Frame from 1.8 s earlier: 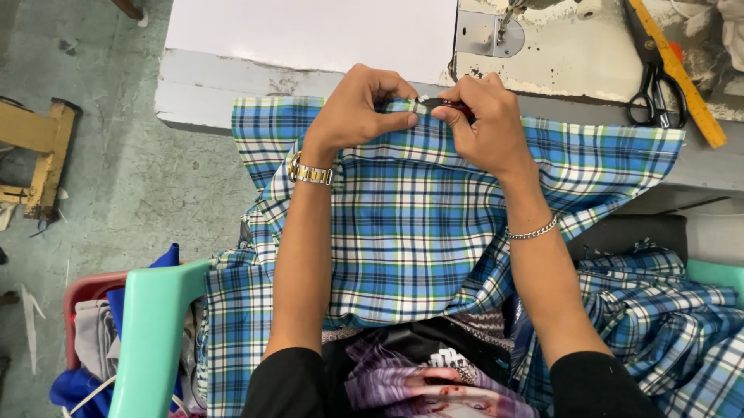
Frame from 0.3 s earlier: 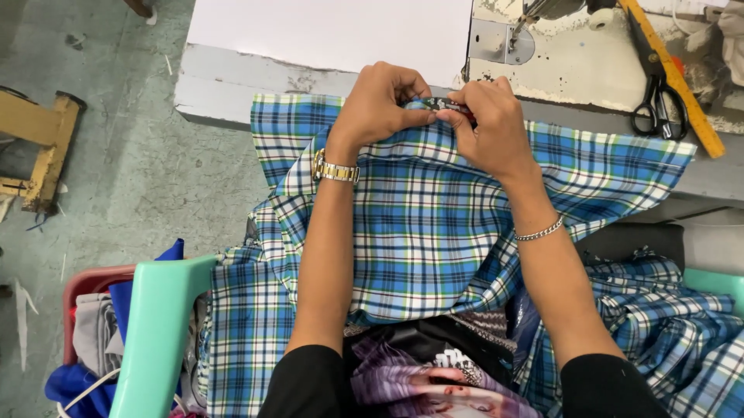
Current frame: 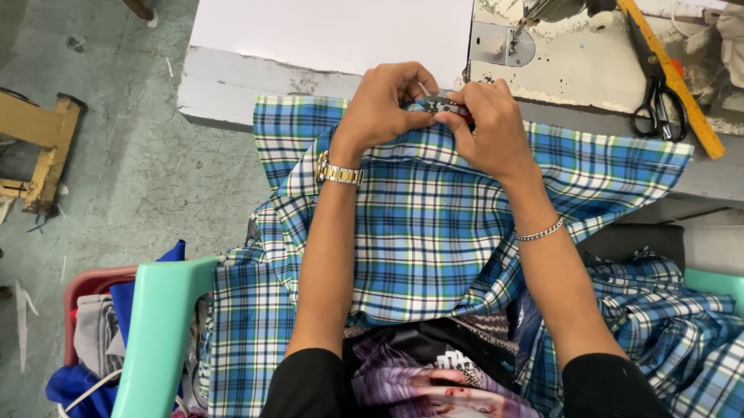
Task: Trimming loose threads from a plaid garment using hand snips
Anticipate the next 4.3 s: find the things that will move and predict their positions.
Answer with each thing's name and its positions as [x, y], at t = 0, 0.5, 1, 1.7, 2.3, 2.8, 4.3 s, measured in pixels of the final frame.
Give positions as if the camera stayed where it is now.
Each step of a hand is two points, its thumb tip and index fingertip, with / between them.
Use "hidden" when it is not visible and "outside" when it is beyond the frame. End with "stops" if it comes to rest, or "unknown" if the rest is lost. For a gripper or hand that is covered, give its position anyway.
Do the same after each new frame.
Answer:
red-handled thread snips: [453, 108] [454, 109] [454, 111] [451, 111] [451, 111] [458, 104] [476, 103]
left hand: [439, 117]/[433, 97] [438, 118]/[440, 89] [434, 118]/[440, 89] [423, 117]/[440, 88] [420, 118]/[441, 90] [420, 118]/[440, 89] [426, 126]/[426, 121]
right hand: [436, 112]/[455, 108] [435, 115]/[457, 111] [436, 114]/[456, 112] [431, 119]/[451, 112] [429, 119]/[448, 114] [433, 122]/[447, 102] [447, 119]/[467, 99]

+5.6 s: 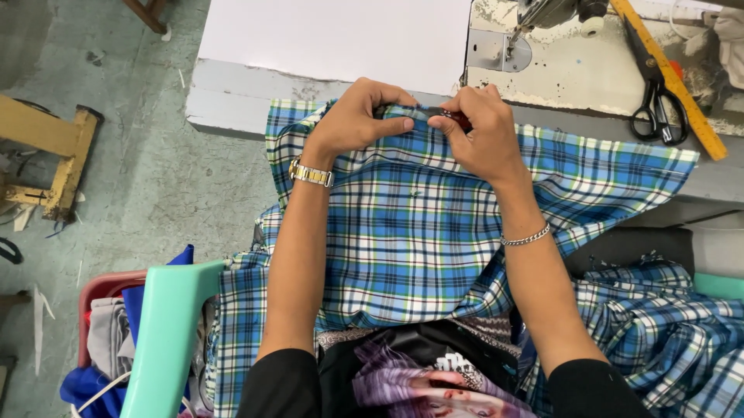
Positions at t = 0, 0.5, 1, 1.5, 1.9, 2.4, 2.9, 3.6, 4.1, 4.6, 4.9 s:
left hand: [415, 126]/[423, 121] [415, 117]/[413, 119] [419, 118]/[408, 123] [418, 119]/[410, 120] [421, 118]/[407, 121] [426, 120]/[411, 120] [418, 118]/[419, 96] [419, 120]/[419, 96] [419, 123]/[419, 99] stops

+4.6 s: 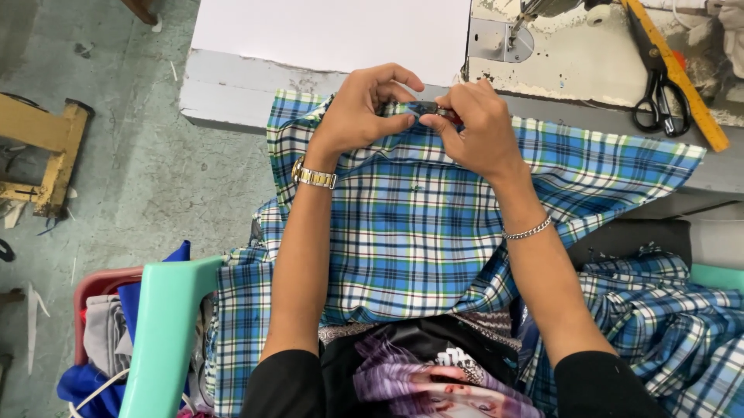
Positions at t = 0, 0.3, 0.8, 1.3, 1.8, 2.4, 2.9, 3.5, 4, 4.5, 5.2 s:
left hand: [418, 115]/[421, 93] [421, 119]/[424, 93] [414, 117]/[413, 91] [420, 121]/[419, 89] [420, 121]/[419, 92] [420, 120]/[423, 96] [424, 123]/[425, 96] [427, 124]/[426, 97] [426, 125]/[425, 99] [430, 122]/[422, 101] [417, 117]/[420, 117]

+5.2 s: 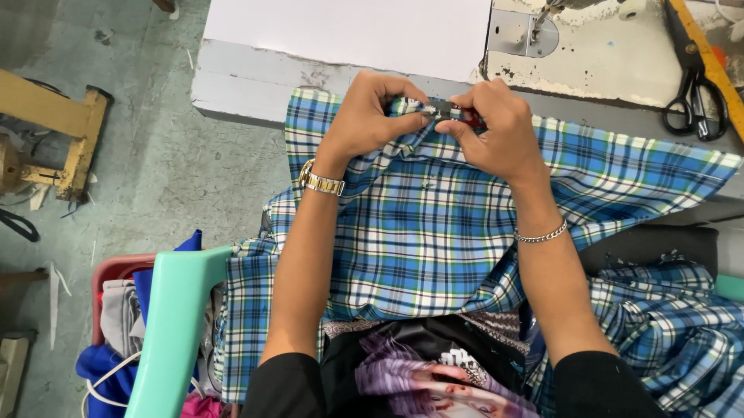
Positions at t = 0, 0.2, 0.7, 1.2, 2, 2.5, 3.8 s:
left hand: [430, 115]/[433, 115] [440, 119]/[437, 122] [441, 114]/[441, 119] [444, 121]/[438, 124] [446, 121]/[438, 123] [447, 123]/[437, 122] [454, 125]/[448, 105]

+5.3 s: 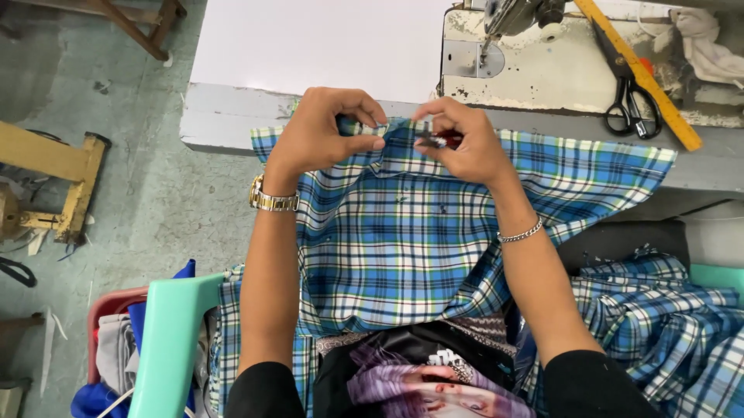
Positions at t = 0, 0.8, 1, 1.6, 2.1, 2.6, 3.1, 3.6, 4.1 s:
blue plaid garment: [401, 232] [428, 233] [422, 229] [412, 228] stops
red-handled thread snips: [442, 138] [497, 134] [468, 120] [437, 119] stops
left hand: [385, 150]/[383, 124] [414, 133]/[412, 130] [410, 127]/[410, 125] [403, 124]/[414, 118] [406, 123]/[414, 119] [405, 124]/[413, 123] [405, 123]/[412, 126] stops
right hand: [412, 143]/[413, 118] [476, 135]/[473, 107] [443, 125]/[453, 114] [408, 134]/[429, 117] [410, 129]/[424, 112] [412, 125]/[426, 113] [410, 130]/[430, 120] [416, 124]/[434, 124] [414, 127]/[433, 126]

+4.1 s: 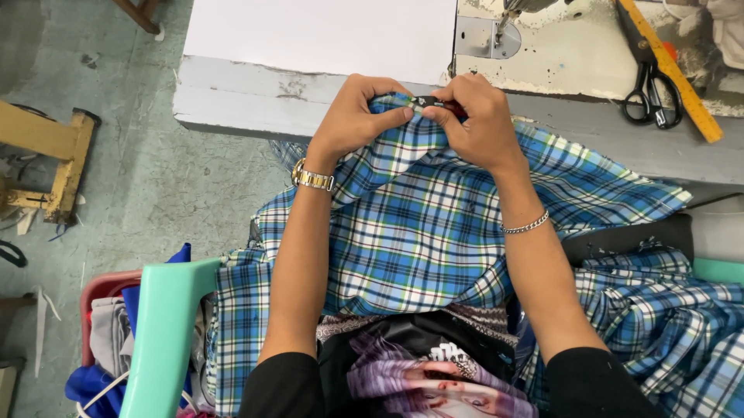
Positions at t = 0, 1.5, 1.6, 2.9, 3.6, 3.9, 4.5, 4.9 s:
red-handled thread snips: [446, 104] [447, 109] [448, 111] [454, 111] [449, 111] [450, 113] [452, 110] [466, 86]
left hand: [416, 108]/[418, 113] [423, 112]/[421, 122] [425, 113]/[421, 124] [436, 117]/[398, 134] [433, 120]/[397, 124] [434, 122]/[398, 125] [430, 123]/[387, 122] [396, 105]/[388, 115]
right hand: [423, 110]/[442, 109] [421, 116]/[438, 111] [423, 113]/[442, 113] [428, 112]/[446, 118] [423, 113]/[441, 118] [423, 112]/[440, 121] [425, 108]/[449, 116] [445, 83]/[457, 90]

